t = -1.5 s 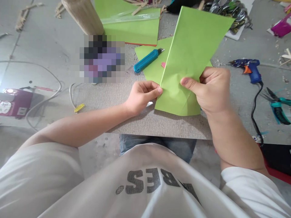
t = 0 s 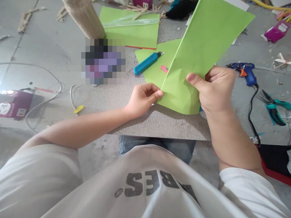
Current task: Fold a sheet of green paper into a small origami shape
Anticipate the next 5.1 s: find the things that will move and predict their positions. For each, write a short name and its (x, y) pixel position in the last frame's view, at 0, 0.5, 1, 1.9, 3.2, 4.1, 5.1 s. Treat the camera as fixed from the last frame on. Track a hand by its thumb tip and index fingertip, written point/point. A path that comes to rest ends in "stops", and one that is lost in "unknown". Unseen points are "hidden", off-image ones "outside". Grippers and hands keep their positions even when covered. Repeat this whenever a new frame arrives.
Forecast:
folded green paper sheet: (196, 57) (200, 56) (194, 69) (167, 112) (167, 108) (167, 111) (170, 106)
left hand: (173, 92)/(157, 98) (162, 92)/(155, 93) (157, 94)/(155, 95) (151, 98)/(154, 99) (166, 114)/(164, 100) (169, 124)/(168, 97) (166, 126)/(164, 100)
right hand: (182, 73)/(186, 77) (184, 70)/(187, 70) (186, 72)/(190, 70) (158, 124)/(158, 105) (162, 124)/(162, 101) (160, 115)/(162, 106) (165, 106)/(159, 98)

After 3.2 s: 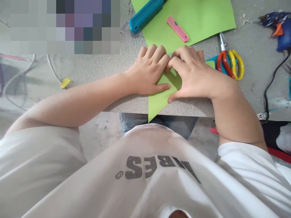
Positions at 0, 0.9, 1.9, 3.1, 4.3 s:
folded green paper sheet: (171, 83) (171, 86) (175, 80) (176, 78) (173, 79)
left hand: (170, 89)/(168, 73) (173, 100)/(174, 68) (169, 104)/(169, 74) (165, 95)/(169, 76) (168, 101)/(164, 75)
right hand: (165, 101)/(166, 74) (163, 91)/(165, 80) (169, 80)/(163, 70) (168, 94)/(163, 63) (163, 86)/(165, 72)

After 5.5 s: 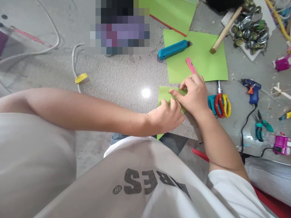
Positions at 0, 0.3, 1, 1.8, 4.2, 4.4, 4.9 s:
folded green paper sheet: (176, 99) (178, 103) (177, 104) (177, 105) (180, 103) (181, 102) (179, 101)
left hand: (173, 112)/(175, 110) (172, 117)/(174, 98) (176, 118)/(175, 100) (173, 118)/(175, 104) (168, 120)/(170, 100) (168, 120)/(170, 101) (166, 120)/(169, 100)
right hand: (168, 89)/(179, 90) (173, 95)/(170, 92) (173, 106)/(162, 88) (170, 104)/(159, 88) (197, 81)/(194, 98) (198, 81)/(201, 100) (202, 86)/(208, 99)

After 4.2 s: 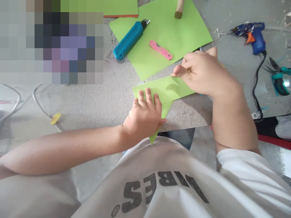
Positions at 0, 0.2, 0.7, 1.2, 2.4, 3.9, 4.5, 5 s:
folded green paper sheet: (165, 94) (166, 93) (164, 92) (151, 92) (138, 112) (138, 109) (137, 109) (131, 103)
small pink utility knife: (161, 50) (161, 50) (161, 50) (161, 50) (156, 43) (151, 85) (152, 102) (147, 96)
left hand: (161, 116)/(155, 95) (161, 116)/(155, 95) (159, 117)/(154, 95) (127, 99)/(137, 97) (146, 109)/(152, 94) (144, 108)/(144, 88) (139, 104)/(145, 91) (135, 102)/(138, 82)
right hand: (167, 65)/(180, 81) (171, 62)/(188, 80) (183, 63)/(195, 75) (167, 91)/(169, 87) (157, 48)/(157, 50) (150, 87)/(156, 89) (152, 103)/(158, 103) (144, 97)/(149, 99)

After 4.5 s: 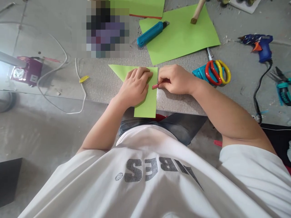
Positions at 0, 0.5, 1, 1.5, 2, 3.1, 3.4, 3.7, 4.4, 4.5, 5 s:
folded green paper sheet: (143, 90) (139, 83) (139, 83) (139, 83) (139, 83) (150, 89) (151, 91) (151, 91) (150, 88) stops
small pink utility knife: (156, 87) (153, 81) (152, 98) (152, 113) (171, 58) (173, 55) stops
left hand: (146, 84)/(153, 76) (143, 82)/(149, 67) (145, 81)/(148, 67) (146, 80)/(147, 69) (140, 80)/(144, 64) (152, 95)/(143, 78) (146, 93)/(145, 75) (146, 93)/(144, 75) (148, 90)/(146, 74) (148, 90)/(145, 73) (147, 92)/(147, 76)
right hand: (156, 86)/(162, 88) (151, 79)/(155, 83) (152, 95)/(154, 98) (152, 108)/(155, 112) (166, 58)/(170, 57) unknown

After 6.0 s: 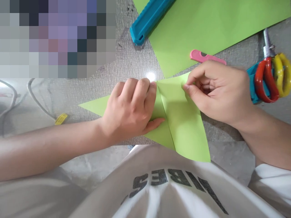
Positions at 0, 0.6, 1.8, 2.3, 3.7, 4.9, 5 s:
folded green paper sheet: (165, 114) (166, 114) (166, 115) (166, 115) (166, 103) stops
left hand: (165, 114)/(155, 89) (165, 115)/(154, 87) (167, 120)/(158, 87) (166, 124)/(156, 83) (158, 123)/(159, 101) (161, 127)/(169, 84) (161, 126)/(169, 84)
right hand: (176, 87)/(185, 90) (182, 90)/(183, 90) (189, 93)/(182, 99) (186, 97)/(187, 103) (188, 94)/(189, 98) (181, 96)/(190, 101) (182, 95)/(191, 100)

